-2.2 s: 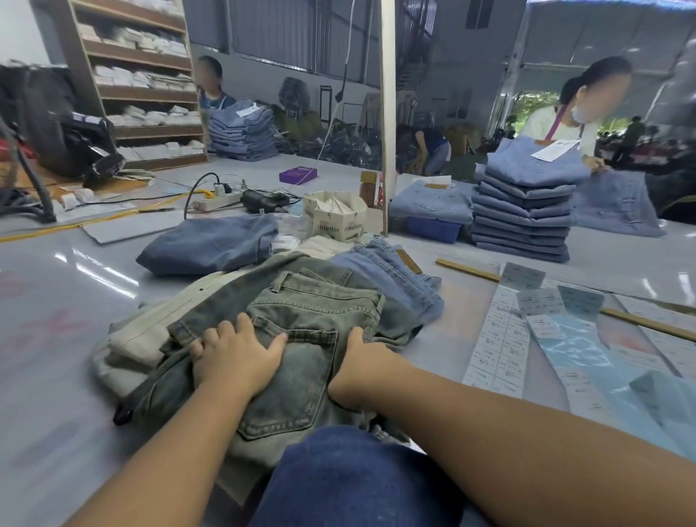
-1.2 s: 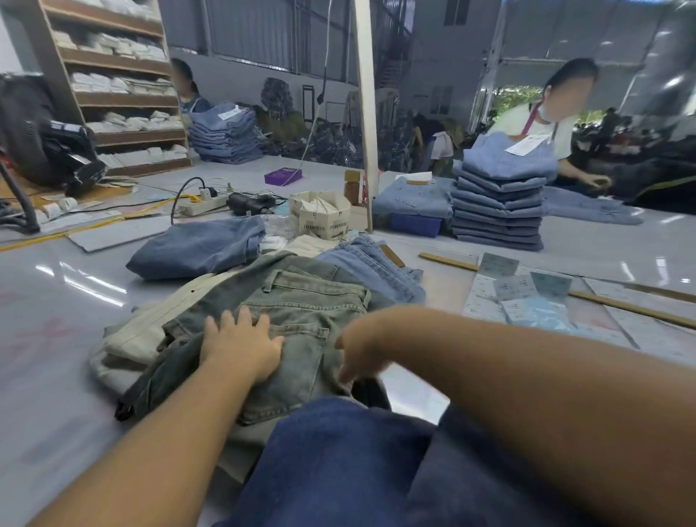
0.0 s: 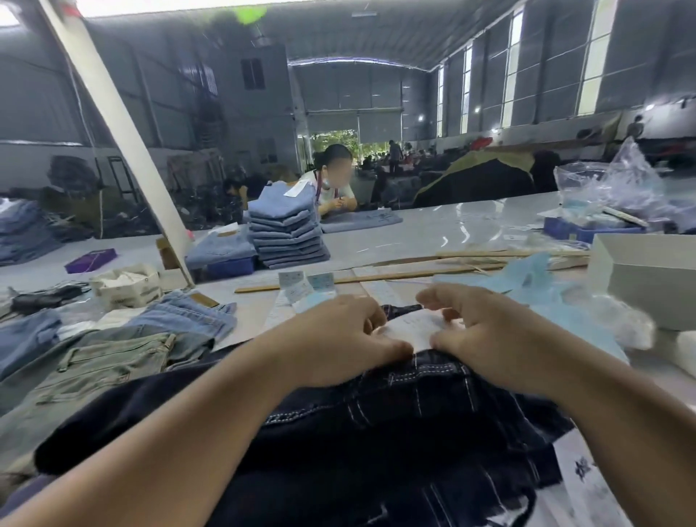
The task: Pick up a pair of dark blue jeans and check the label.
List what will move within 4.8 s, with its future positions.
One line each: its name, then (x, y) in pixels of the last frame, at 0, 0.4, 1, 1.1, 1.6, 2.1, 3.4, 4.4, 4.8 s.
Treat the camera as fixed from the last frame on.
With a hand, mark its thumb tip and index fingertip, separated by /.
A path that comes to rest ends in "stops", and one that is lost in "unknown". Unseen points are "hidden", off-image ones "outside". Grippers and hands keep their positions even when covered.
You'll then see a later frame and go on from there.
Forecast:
dark navy jeans with white stitching: (337, 418) (346, 414) (347, 414) (347, 411) (369, 413) (390, 421) (387, 422) stops
white hang tag with string: (415, 328) (421, 312) (383, 310) (392, 299) (444, 245) (430, 277) hidden hidden hidden
left hand: (411, 339)/(389, 326) (413, 347)/(394, 336) (386, 308)/(387, 294) (396, 274)/(399, 285) (452, 298)/(431, 266) (419, 295)/(419, 281) (425, 311)/(429, 313) stops
right hand: (428, 331)/(409, 290) (429, 336)/(446, 268) (427, 318)/(426, 287) (432, 309)/(429, 295) (440, 281)/(446, 263) (440, 311)/(452, 277) (422, 315)/(411, 318) (418, 324)/(419, 307) (423, 318)/(424, 323)

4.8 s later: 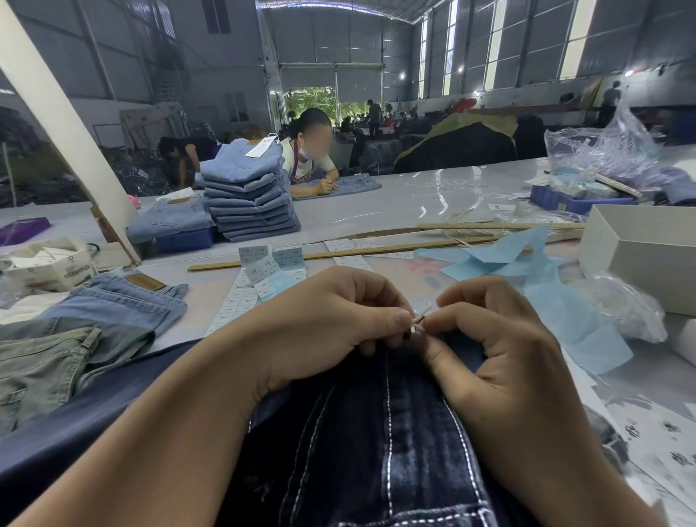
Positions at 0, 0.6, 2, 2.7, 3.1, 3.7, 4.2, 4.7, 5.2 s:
dark navy jeans with white stitching: (359, 451) (357, 444) (359, 426) (360, 421) (369, 413) stops
white hang tag with string: hidden (434, 317) (422, 309) (414, 273) (430, 288) (620, 294) outside outside outside
left hand: (411, 321)/(415, 334) (388, 310)/(392, 320) (367, 253)/(375, 262) (356, 240)/(364, 244) (377, 250)/(387, 253) (642, 210)/(666, 229) outside (650, 340)/(681, 348) (649, 378)/(643, 369)
right hand: (409, 335)/(411, 345) (442, 346)/(457, 373) (402, 299)/(394, 317) (393, 257)/(396, 272) (431, 246)/(424, 256) (690, 241)/(689, 256) outside outside outside

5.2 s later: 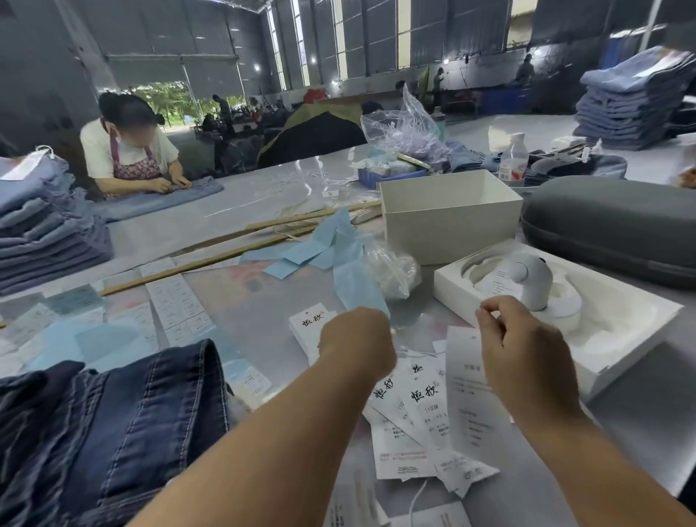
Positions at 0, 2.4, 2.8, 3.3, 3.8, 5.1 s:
dark navy jeans with white stitching: (103, 429) outside outside outside outside hidden
left hand: (375, 339)/(375, 331) outside outside outside outside unknown
right hand: (487, 311)/(487, 315) outside outside outside outside outside

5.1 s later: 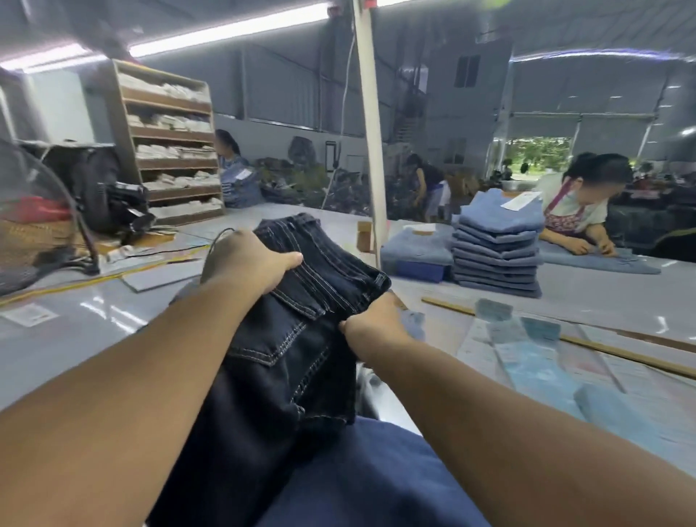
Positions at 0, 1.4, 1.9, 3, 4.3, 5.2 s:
dark navy jeans with white stitching: (277, 353) (362, 404) stops
dark blue jeans: (370, 484) outside outside outside outside outside
left hand: (302, 251)/(247, 246) outside outside outside unknown
right hand: (347, 326)/(369, 309) outside unknown

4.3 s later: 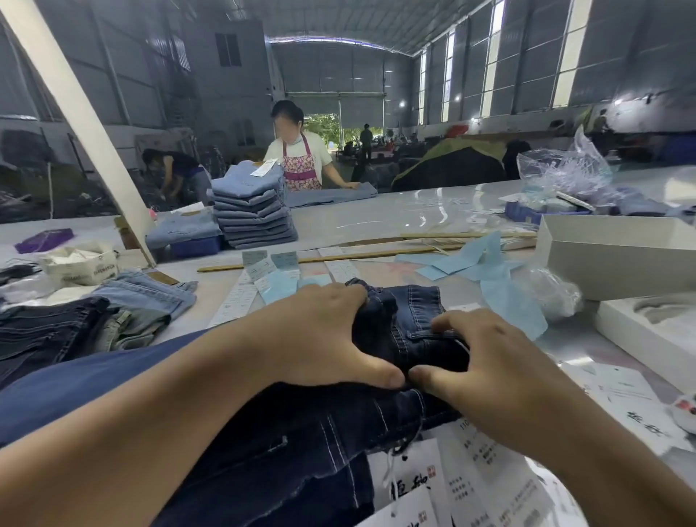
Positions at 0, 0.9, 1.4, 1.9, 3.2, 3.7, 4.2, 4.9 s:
dark blue jeans: (261, 397) (235, 358) (279, 341) (300, 371) (359, 365) (361, 381) stops
white hang tag with string: hidden hidden (481, 274) (483, 272) (499, 311) (493, 299) (491, 299) (498, 284)
left hand: (406, 372)/(367, 324) (375, 338)/(369, 296) (359, 259)/(351, 281) (418, 271)/(412, 263) (484, 309)/(488, 318) (492, 323)/(486, 331) (473, 297)/(474, 306) (476, 299)/(476, 308)
right hand: (409, 366)/(422, 325) (388, 300)/(417, 274) (397, 296)/(408, 290) (472, 282)/(488, 269) (494, 334)/(498, 349) (475, 324)/(471, 338) (512, 318)/(505, 317) (480, 325)/(470, 338)

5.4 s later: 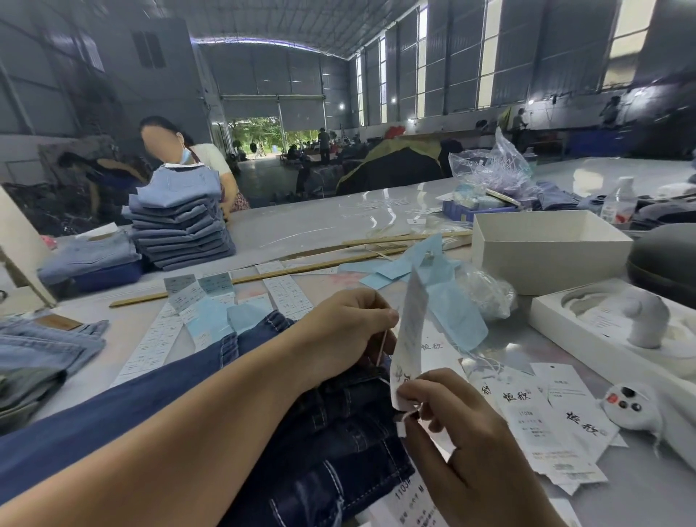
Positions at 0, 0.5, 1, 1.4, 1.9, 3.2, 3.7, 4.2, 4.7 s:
dark blue jeans: (299, 413) (296, 411) (300, 411) (302, 413) (231, 356) stops
white hang tag with string: (410, 339) (416, 339) (410, 343) (428, 366) (512, 383) (469, 377) (459, 405) (476, 383) (474, 405)
left hand: (396, 309)/(395, 327) (392, 308)/(394, 323) (393, 307)/(395, 322) (403, 321)/(401, 332) (505, 356)/(514, 335) (462, 316)/(462, 318) (493, 364)/(492, 364) (475, 338)/(478, 341) (473, 348)/(472, 354)
right hand: (406, 410)/(396, 398) (420, 382)/(405, 354) (402, 396)/(402, 409) (462, 391)/(460, 397) (519, 357)/(514, 375) (560, 397)/(545, 390) (504, 387)/(500, 399) (541, 381)/(538, 393) (515, 368)/(486, 342)

